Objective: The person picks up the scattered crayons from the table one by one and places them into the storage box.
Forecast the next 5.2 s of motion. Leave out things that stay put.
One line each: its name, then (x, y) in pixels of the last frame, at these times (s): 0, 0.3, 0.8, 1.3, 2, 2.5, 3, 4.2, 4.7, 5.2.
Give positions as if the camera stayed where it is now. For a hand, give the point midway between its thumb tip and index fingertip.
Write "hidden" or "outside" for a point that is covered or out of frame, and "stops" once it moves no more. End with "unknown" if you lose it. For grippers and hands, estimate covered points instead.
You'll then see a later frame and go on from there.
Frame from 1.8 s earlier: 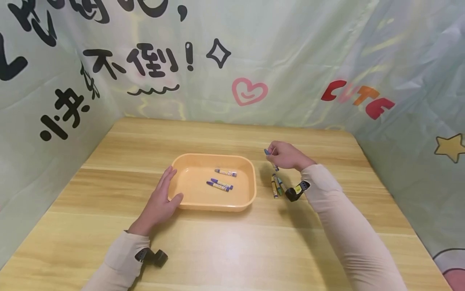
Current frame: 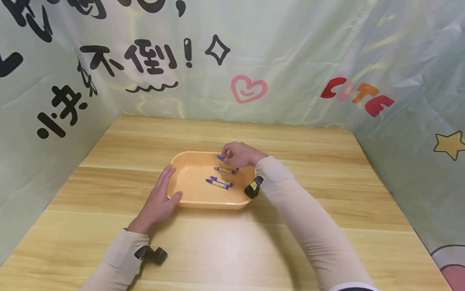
dark blue crayon: (227, 163) (225, 167) (227, 172) (227, 180) stops
light blue crayon: (284, 186) (284, 186) (284, 186) (284, 186) (284, 186) (284, 185) (285, 184) (265, 162) (252, 160) (244, 158)
right hand: (227, 161) (225, 166) (228, 171) (233, 163) (271, 160) (285, 179) (287, 182) (266, 160) (254, 157) (244, 156)

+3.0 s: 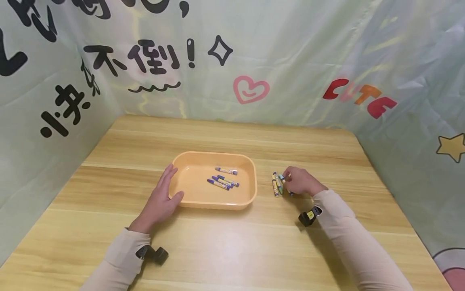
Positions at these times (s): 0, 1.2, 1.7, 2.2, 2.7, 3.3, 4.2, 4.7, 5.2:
light blue crayon: (286, 185) (267, 163) (254, 160) (246, 159) (235, 164) (227, 170) (228, 178) stops
right hand: (289, 183) (267, 160) (255, 158) (246, 157) (235, 162) (227, 170) (234, 162) (269, 157) (284, 178)

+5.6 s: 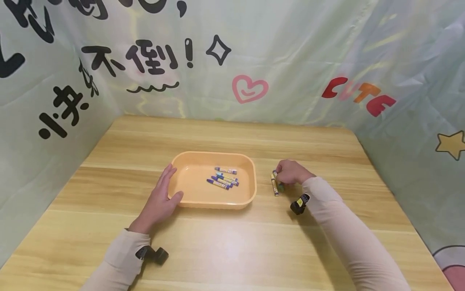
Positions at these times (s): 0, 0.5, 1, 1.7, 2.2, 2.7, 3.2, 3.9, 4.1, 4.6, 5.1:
green crayon: (279, 181) (282, 173) (273, 170) (262, 154) (249, 156) (238, 157) (227, 159) (207, 170) (206, 170) (201, 179) (201, 179)
right hand: (285, 179) (285, 170) (280, 165) (266, 152) (250, 150) (236, 152) (224, 157) (207, 171) (205, 170) (204, 165) (232, 147)

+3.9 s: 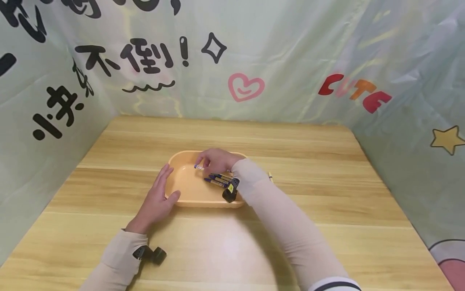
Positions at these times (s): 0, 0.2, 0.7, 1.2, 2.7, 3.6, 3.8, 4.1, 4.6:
green crayon: (204, 169) (203, 169) (198, 178) stops
yellow crayon: (272, 179) (272, 179) (272, 179) hidden hidden (243, 156) (235, 157) (223, 162) (213, 179)
right hand: (204, 170) (202, 169) (201, 164) (228, 146) unknown

